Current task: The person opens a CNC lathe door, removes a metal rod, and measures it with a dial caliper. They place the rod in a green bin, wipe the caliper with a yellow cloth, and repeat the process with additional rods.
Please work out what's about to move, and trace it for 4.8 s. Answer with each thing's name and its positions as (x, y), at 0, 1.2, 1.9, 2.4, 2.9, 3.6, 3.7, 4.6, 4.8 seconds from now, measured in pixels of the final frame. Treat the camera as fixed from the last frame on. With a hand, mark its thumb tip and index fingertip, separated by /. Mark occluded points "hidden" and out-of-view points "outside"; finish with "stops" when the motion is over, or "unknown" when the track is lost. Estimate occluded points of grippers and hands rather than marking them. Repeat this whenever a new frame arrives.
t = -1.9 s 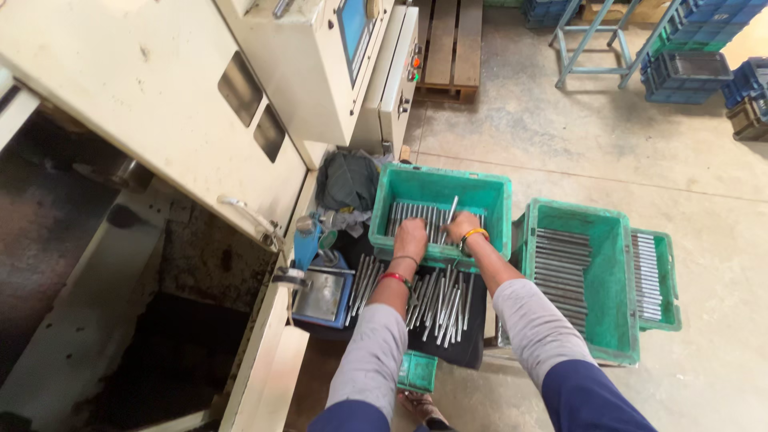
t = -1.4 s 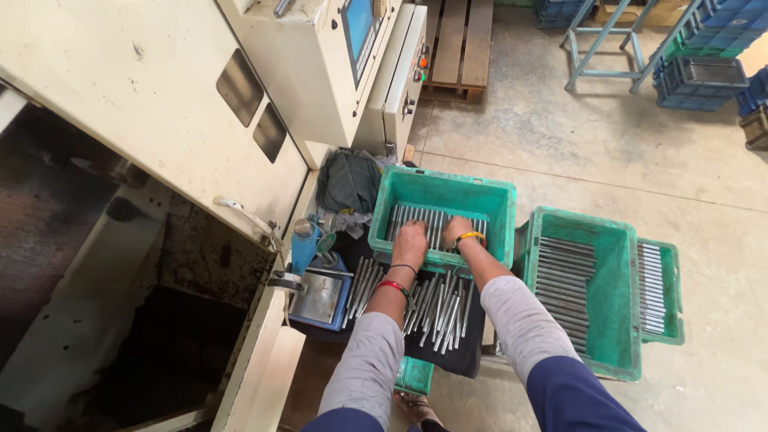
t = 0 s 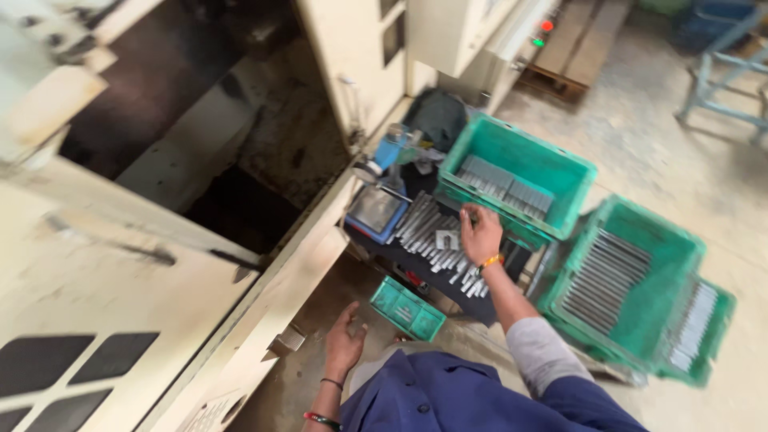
yellow cloth: hidden (438, 111) (434, 291) (319, 257) (275, 322) (284, 323) (287, 325) (321, 290) (337, 284)
dark grey cloth: (437, 116) (491, 112) (472, 321) (506, 184) (455, 84) (424, 126) (425, 137) (432, 126) (432, 126)
left hand: (363, 327)/(355, 307) (390, 267)/(386, 255) (463, 248)/(467, 239) (242, 291)/(244, 278) (222, 331)/(225, 318) (225, 342)/(222, 338) (222, 344)/(218, 337) (282, 314)/(275, 286) (337, 277)/(335, 251)
right hand: (463, 212)/(466, 209) (545, 59)/(556, 51) (482, 303)/(468, 257) (540, 149)/(542, 129) (469, 75)/(496, 57) (427, 155)/(437, 99) (434, 143)/(436, 106) (371, 245)/(373, 227) (336, 286)/(333, 269)

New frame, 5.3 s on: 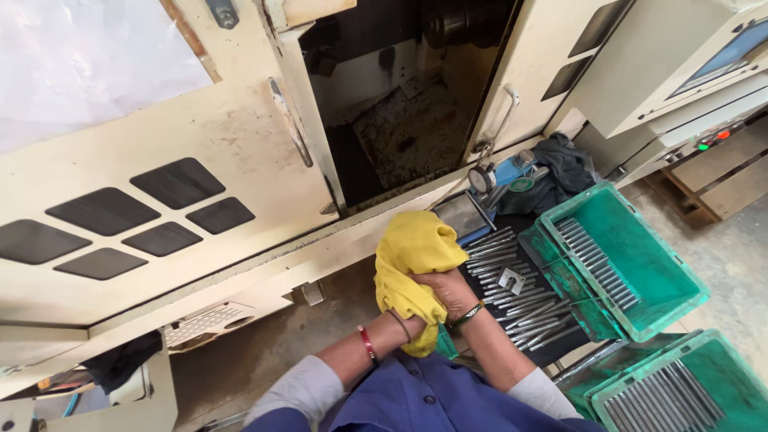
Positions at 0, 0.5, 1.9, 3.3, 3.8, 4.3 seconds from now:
yellow cloth: (414, 270) (434, 272) (430, 282) (461, 318) (484, 303) outside
left hand: (436, 300)/(441, 285) (447, 282)/(446, 266) (420, 266)/(439, 261) (450, 285)/(459, 292) (447, 253)/(503, 279) (446, 255)/(463, 264)
right hand: (412, 273)/(413, 250) (436, 258)/(425, 246) (431, 306)/(479, 263) (452, 314)/(452, 294) (478, 316)/(501, 287) (640, 373)/(680, 370)

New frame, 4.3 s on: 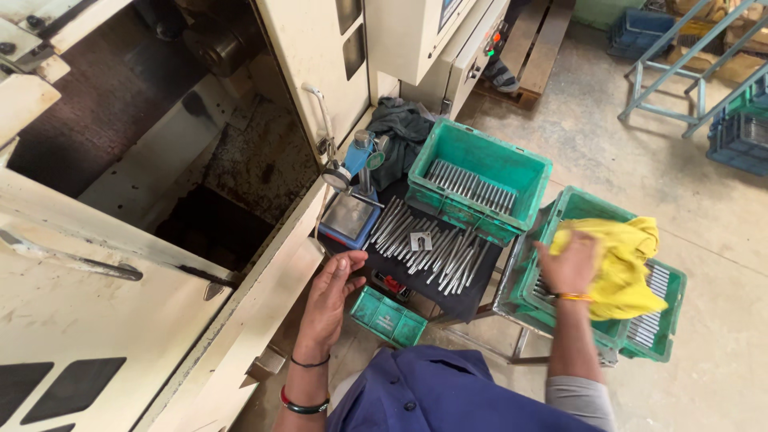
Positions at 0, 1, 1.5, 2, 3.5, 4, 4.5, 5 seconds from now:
steel rod: hidden (470, 227) (257, 249) hidden (194, 264) hidden hidden hidden
left hand: (342, 260)/(364, 257) (235, 308)/(246, 303) (160, 276)/(156, 266) (182, 206)/(169, 198) (167, 251)/(183, 240) (190, 229)/(180, 222) (193, 229)/(182, 222) (190, 236)/(178, 231)
right hand: (540, 247)/(561, 227) (454, 209)/(451, 217) (237, 263)/(245, 259) (175, 263)/(164, 238) (170, 275)/(159, 254) (183, 268)/(163, 230) (188, 269)/(171, 234) (187, 273)/(175, 240)

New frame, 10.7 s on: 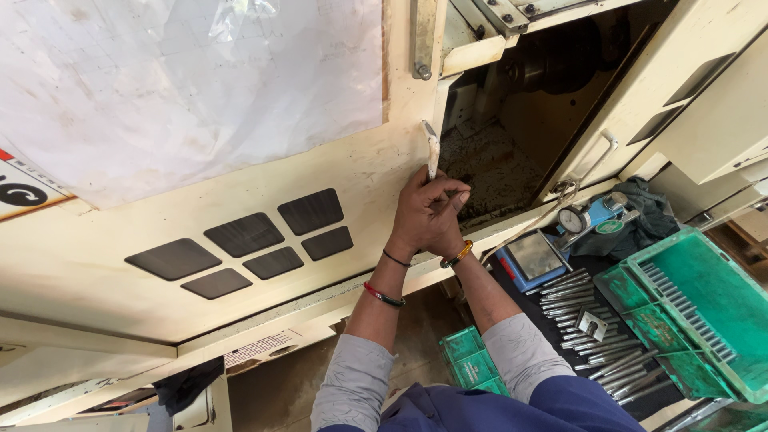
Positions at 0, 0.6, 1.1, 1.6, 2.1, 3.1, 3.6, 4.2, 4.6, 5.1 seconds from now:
cream sliding lathe door: (220, 180) (220, 180) (220, 180) (220, 180) (220, 180) (224, 178) (120, 211) outside outside outside
steel rod: hidden hidden hidden hidden hidden hidden (372, 239) (273, 206) (213, 185) (253, 152)
machined steel rod: hidden hidden hidden hidden hidden hidden hidden (223, 160) (217, 161) (235, 171)
left hand: (467, 198)/(463, 188) (467, 197)/(464, 188) (468, 196)/(465, 187) (467, 197)/(464, 186) (468, 193)/(464, 182) (448, 181)/(419, 160) (339, 199)/(350, 203) (172, 269)/(201, 277) (111, 298)/(144, 305) (71, 313)/(108, 318)
right hand: (407, 221)/(421, 190) (408, 222)/(421, 191) (409, 222)/(419, 192) (408, 222)/(420, 191) (431, 191)/(412, 183) (407, 216)/(405, 200) (356, 241)/(356, 245) (301, 174)/(297, 174) (216, 135)/(214, 152) (271, 140)/(284, 137)

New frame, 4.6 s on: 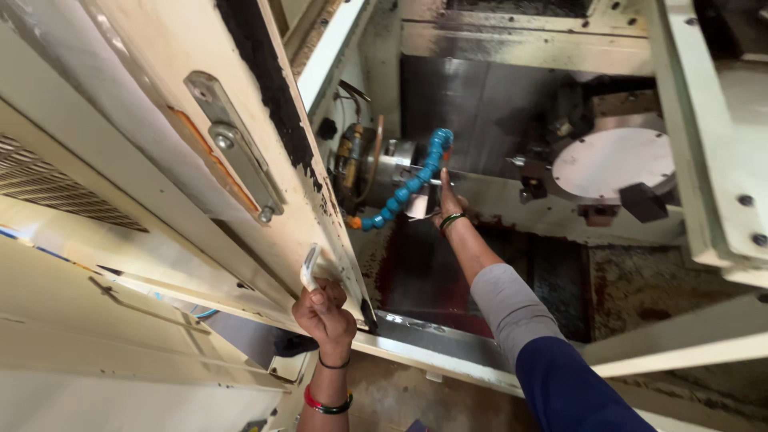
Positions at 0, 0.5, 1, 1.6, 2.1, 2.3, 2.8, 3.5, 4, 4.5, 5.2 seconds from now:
cream sliding lathe door: (198, 198) (170, 200) (173, 200) (178, 206) (177, 205) (178, 206) (183, 203) (264, 169) (309, 185) (344, 210) (378, 234)
steel rod: (426, 215) (471, 192) (451, 186) (434, 182) (435, 182) (435, 181) (436, 181) (426, 198) (426, 198) hidden hidden
machined steel rod: (428, 180) (437, 195) (446, 209) (420, 224) (426, 235) (425, 235) (426, 236) (354, 370) outside outside outside
left hand: (315, 297)/(327, 306) (284, 294)/(297, 301) (282, 294)/(294, 302) (283, 294)/(295, 303) (282, 295)/(294, 304) (282, 297)/(293, 306) (284, 290)/(305, 293) (299, 248)/(314, 260) (350, 252)/(360, 240) (438, 284)/(440, 259) (576, 338)/(570, 353)
right hand: (445, 160)/(429, 169) (485, 180)/(496, 181) (464, 174)/(481, 169) (433, 185)/(462, 169) (429, 198)/(461, 173) (429, 200)/(461, 176) (429, 198)/(462, 171) (335, 431)/(332, 426) outside outside (552, 424)/(535, 416)

